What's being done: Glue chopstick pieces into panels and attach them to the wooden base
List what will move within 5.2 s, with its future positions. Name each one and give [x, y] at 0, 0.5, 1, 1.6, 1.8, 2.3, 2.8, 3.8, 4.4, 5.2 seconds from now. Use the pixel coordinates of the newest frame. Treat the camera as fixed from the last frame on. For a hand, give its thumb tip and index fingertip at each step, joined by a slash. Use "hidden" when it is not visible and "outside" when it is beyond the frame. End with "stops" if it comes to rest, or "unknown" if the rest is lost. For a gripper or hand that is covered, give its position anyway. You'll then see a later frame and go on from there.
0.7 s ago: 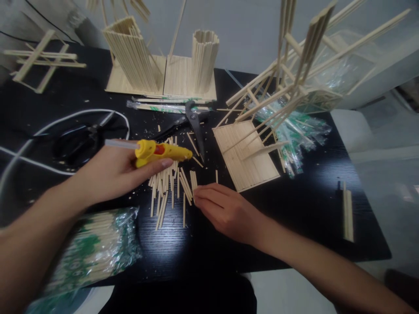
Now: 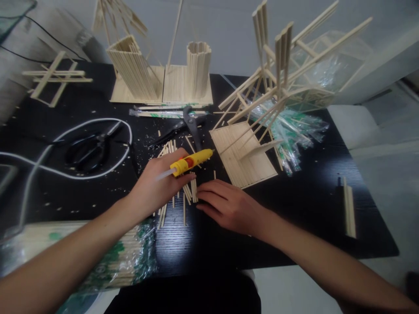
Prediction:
yellow hot glue gun: [191, 162] [184, 158] [180, 161] [188, 172] [188, 176] [188, 178] [168, 144] [171, 144] [176, 147] [176, 149]
left hand: [194, 172]/[189, 169] [193, 168]/[186, 166] [201, 178]/[193, 168] [204, 191]/[198, 178] [204, 194]/[196, 183] [205, 193]/[193, 186] [195, 174]/[181, 163] [198, 174]/[185, 163] [201, 174]/[192, 170] [202, 173]/[194, 164]
right hand: [199, 205]/[195, 200] [197, 199]/[199, 191] [197, 192]/[202, 177] [196, 190]/[198, 183] [197, 190]/[198, 185] [197, 189]/[198, 188] [199, 187]/[192, 193] [192, 196]/[193, 198] [192, 193]/[191, 196] [196, 193]/[200, 197]

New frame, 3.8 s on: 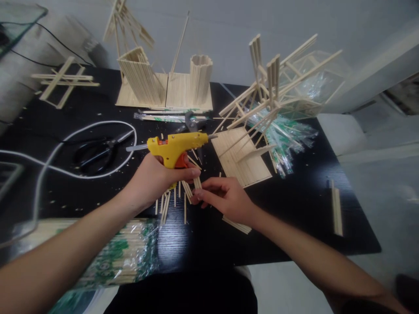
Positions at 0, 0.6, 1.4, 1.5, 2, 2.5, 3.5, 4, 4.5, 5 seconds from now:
yellow hot glue gun: [175, 147] [180, 150] [180, 151] [178, 148] [181, 152] [174, 149] [156, 171] [168, 180] [173, 181] [182, 181]
small narrow panel of chopstick pieces: [198, 185] [198, 191] [203, 192] [202, 188] [201, 185] [199, 188] [203, 187] [204, 188] [205, 188] [210, 188]
left hand: [200, 174]/[188, 164] [202, 175]/[194, 171] [204, 174]/[196, 165] [204, 170]/[196, 165] [199, 172]/[192, 169] [189, 161]/[183, 162] [166, 179]/[165, 175] [177, 189]/[172, 191] [181, 190]/[179, 190] [193, 190]/[185, 192]
right hand: [194, 194]/[194, 197] [195, 192]/[193, 195] [198, 192]/[201, 196] [198, 192]/[201, 197] [200, 190]/[200, 191] [207, 187]/[204, 188] [216, 189]/[212, 189] stops

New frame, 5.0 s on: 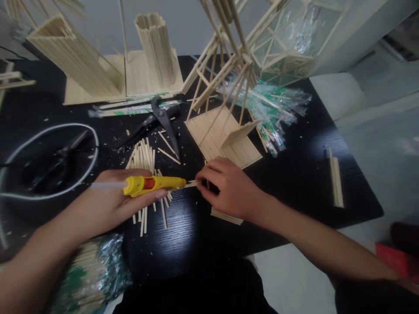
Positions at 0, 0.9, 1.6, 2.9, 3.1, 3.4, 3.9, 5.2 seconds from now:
yellow hot glue gun: [153, 184] [165, 184] [139, 184] [169, 177] [168, 178] [167, 177] [167, 175] [165, 172]
small narrow panel of chopstick pieces: [191, 184] [196, 183] [188, 185] [184, 184] stops
left hand: [166, 192]/[161, 194] [174, 192]/[157, 197] [150, 193]/[136, 200] [172, 186]/[165, 190] [173, 186]/[165, 190] [175, 183]/[166, 190] [172, 180]/[165, 187] [171, 180]/[155, 186]
right hand: [200, 183]/[197, 184] [204, 185]/[197, 175] [202, 184]/[193, 169] [193, 186]/[190, 179] [193, 186]/[191, 181] [193, 185]/[192, 183] [192, 186]/[187, 187] [193, 185]/[183, 177]

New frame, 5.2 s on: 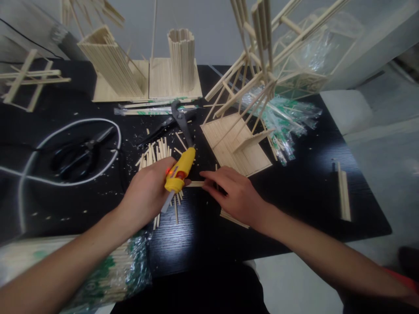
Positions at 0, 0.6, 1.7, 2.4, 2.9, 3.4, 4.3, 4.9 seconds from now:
yellow hot glue gun: [181, 170] [181, 170] [165, 159] [157, 154] [150, 154] [147, 153] [132, 148] [127, 144]
left hand: [185, 178]/[171, 182] [185, 178]/[171, 181] [172, 165]/[163, 172] [168, 164]/[164, 164] [171, 163]/[166, 164] [167, 163]/[162, 161] [164, 160]/[154, 162] [159, 155]/[151, 158]
right hand: [206, 185]/[198, 177] [206, 184]/[201, 179] [203, 184]/[199, 183] [200, 200]/[191, 197] [217, 171]/[211, 170] [209, 191]/[205, 165] [205, 197]/[203, 171] [191, 201]/[186, 188]

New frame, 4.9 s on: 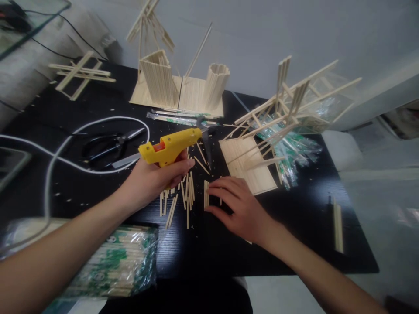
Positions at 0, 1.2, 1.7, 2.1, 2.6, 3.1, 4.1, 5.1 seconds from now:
yellow hot glue gun: [170, 147] [171, 147] [171, 147] [172, 149] [171, 148] [183, 160] [197, 177] [197, 179]
short cut chopstick piece: [188, 214] [192, 209] [200, 202] [207, 196] [220, 186] [222, 199] [230, 210] [213, 200]
left hand: [194, 161]/[184, 162] [192, 152]/[192, 162] [192, 151]/[191, 162] [195, 153]/[188, 163] [191, 152]/[182, 161] [199, 167]/[188, 167] [200, 183]/[190, 180] [198, 187]/[190, 180]
right hand: [208, 208]/[206, 195] [185, 242]/[184, 243] [182, 233]/[183, 237] [180, 234]/[185, 240] [222, 189]/[220, 189] [220, 183]/[223, 180] [228, 197]/[233, 198] [221, 189]/[217, 185]

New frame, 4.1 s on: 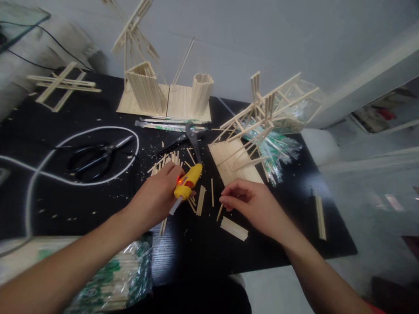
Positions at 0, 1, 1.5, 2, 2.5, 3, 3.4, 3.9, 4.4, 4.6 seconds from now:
yellow hot glue gun: [188, 181] [188, 183] [186, 181] [186, 181] [188, 181] [185, 180] [188, 184] [190, 190] stops
short cut chopstick piece: [221, 210] [205, 202] hidden hidden hidden hidden hidden hidden hidden hidden
left hand: [192, 187]/[181, 185] [190, 191]/[181, 185] [190, 189]/[181, 184] [189, 188]/[180, 184] [187, 188]/[182, 184] [189, 188]/[178, 185] [192, 191]/[181, 187] [186, 197]/[186, 193] [193, 195]/[187, 196] [193, 195]/[187, 196]
right hand: [218, 198]/[223, 199] [212, 191]/[208, 187] [204, 190]/[200, 185] [206, 189]/[200, 188] [197, 218]/[196, 206] [213, 203]/[203, 199] [213, 205]/[203, 200] [213, 208]/[203, 201] [203, 221]/[197, 205] [202, 222]/[197, 205]

